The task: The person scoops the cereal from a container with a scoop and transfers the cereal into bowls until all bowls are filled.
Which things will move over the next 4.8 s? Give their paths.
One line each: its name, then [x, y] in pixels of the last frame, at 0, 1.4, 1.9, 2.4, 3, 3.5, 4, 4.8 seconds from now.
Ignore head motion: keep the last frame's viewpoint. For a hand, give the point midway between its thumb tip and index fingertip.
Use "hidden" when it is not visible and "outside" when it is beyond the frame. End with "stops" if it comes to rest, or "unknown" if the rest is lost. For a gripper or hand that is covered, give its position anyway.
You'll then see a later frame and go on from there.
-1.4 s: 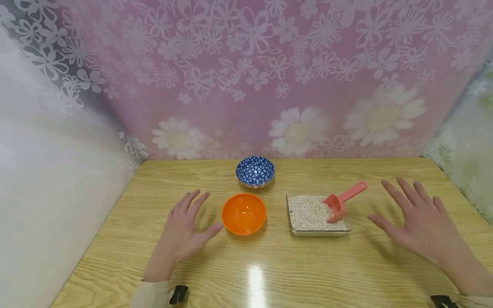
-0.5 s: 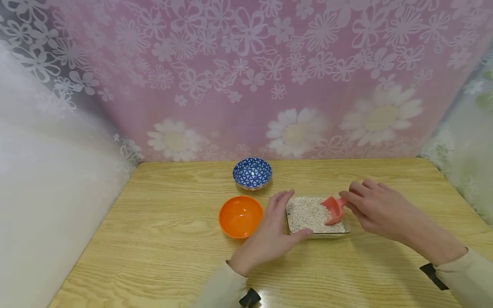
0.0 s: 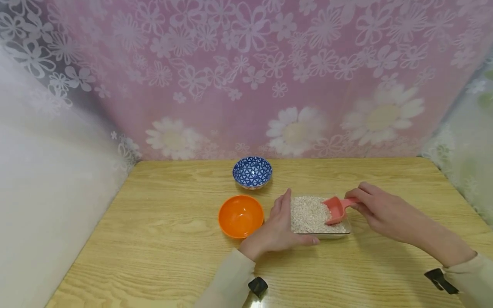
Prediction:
pink plastic scoop: [337, 208] [331, 211] [331, 210] [332, 209] [332, 206] [334, 198] [331, 193] [308, 192]
right hand: [353, 205] [342, 210] [342, 210] [345, 208] [348, 205] [351, 199] [348, 194] [326, 193]

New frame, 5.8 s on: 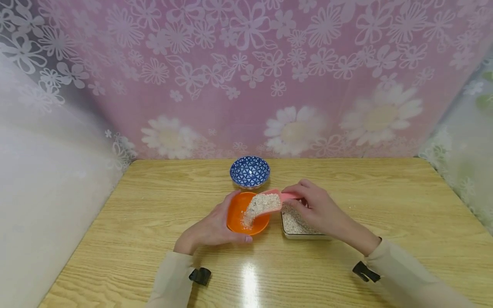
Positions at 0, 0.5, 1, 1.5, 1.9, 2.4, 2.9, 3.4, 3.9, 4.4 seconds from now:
pink plastic scoop: [271, 201] [267, 201] [267, 197] [271, 199] [281, 199] [305, 196] [308, 207] [325, 207] [336, 205] [343, 202]
left hand: [252, 212] [253, 212] [253, 212] [251, 211] [248, 212] [253, 200] [281, 198] [302, 202] [303, 207] [302, 210]
right hand: [290, 199] [283, 196] [281, 194] [289, 198] [300, 196] [326, 195] [329, 206] [343, 206] [354, 202] [358, 200]

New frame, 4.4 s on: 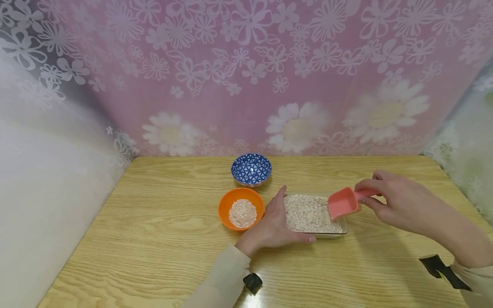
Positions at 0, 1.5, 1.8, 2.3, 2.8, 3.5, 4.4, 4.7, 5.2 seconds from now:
pink plastic scoop: [346, 201] [325, 210] [327, 209] [332, 200] [337, 192] [338, 187] [324, 182] [313, 181] [289, 185]
right hand: [361, 199] [337, 210] [342, 208] [350, 200] [357, 194] [358, 191] [343, 185] [334, 183] [309, 185]

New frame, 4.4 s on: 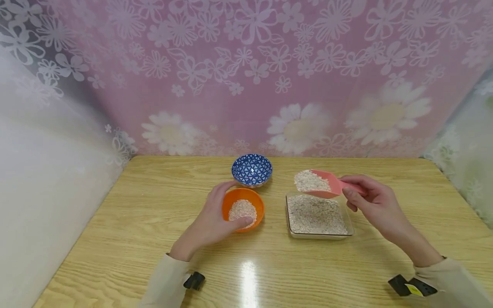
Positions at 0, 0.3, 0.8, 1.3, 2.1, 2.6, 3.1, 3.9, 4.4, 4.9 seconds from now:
pink plastic scoop: [326, 184] [315, 183] [290, 187] [268, 196] [259, 201] [252, 204] [259, 203] [256, 202] [264, 205] [269, 202]
right hand: [345, 187] [336, 185] [311, 187] [287, 196] [273, 201] [266, 202] [271, 202] [269, 201] [284, 207] [292, 204]

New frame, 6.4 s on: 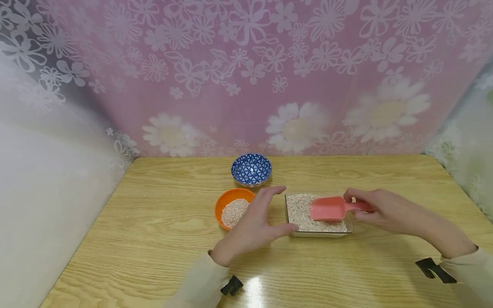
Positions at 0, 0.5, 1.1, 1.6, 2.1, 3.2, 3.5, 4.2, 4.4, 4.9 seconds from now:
pink plastic scoop: [333, 209] [343, 206] [349, 211] [336, 213] [329, 213] [328, 212] [332, 206] [338, 197] [337, 196] [328, 188]
left hand: [297, 206] [308, 208] [306, 208] [307, 208] [307, 208] [307, 208] [306, 208] [268, 190] [248, 194] [242, 204]
right hand: [353, 211] [365, 207] [365, 206] [350, 211] [342, 215] [345, 212] [352, 207] [360, 199] [359, 198] [350, 192]

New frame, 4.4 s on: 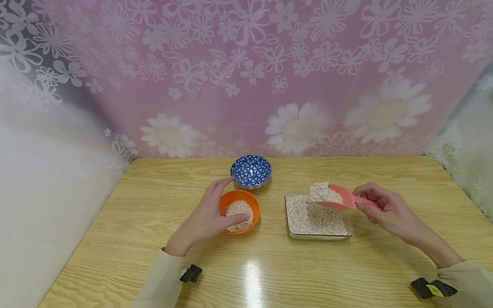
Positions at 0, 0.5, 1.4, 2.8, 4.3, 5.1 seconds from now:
pink plastic scoop: [337, 198] [329, 190] [298, 186] [254, 201] [254, 199] [264, 201]
left hand: [248, 196] [242, 206] [242, 209] [243, 209] [242, 209] [239, 207]
right hand: [360, 200] [351, 194] [321, 188] [273, 200] [269, 199] [286, 202]

